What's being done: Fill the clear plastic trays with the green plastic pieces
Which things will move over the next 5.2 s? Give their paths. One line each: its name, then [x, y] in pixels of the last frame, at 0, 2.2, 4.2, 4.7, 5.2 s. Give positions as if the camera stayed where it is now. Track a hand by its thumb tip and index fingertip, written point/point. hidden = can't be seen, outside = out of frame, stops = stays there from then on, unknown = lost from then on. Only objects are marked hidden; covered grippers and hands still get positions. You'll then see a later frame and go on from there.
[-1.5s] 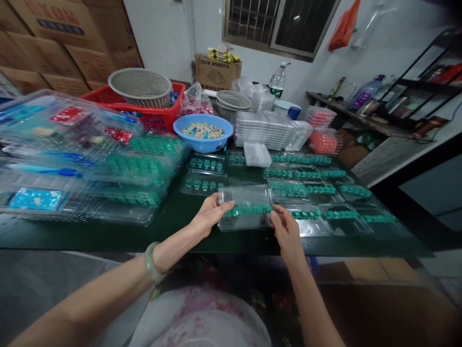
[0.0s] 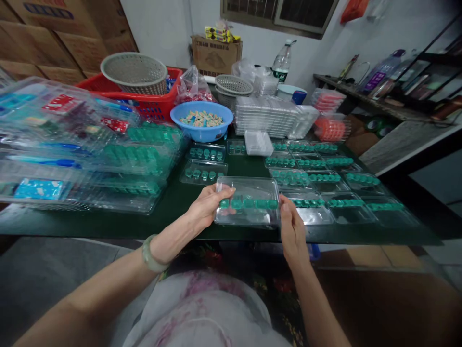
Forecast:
clear plastic tray with green pieces: [248, 202] [206, 168] [199, 172] stops
left hand: [237, 189]/[233, 190] [207, 142]/[203, 138] [198, 195]/[206, 172] [195, 195]/[203, 174] [194, 196]/[206, 162]
right hand: [284, 209]/[280, 198] [230, 161]/[229, 166] [241, 143]/[242, 145] [226, 162]/[229, 156] [224, 166]/[225, 159]

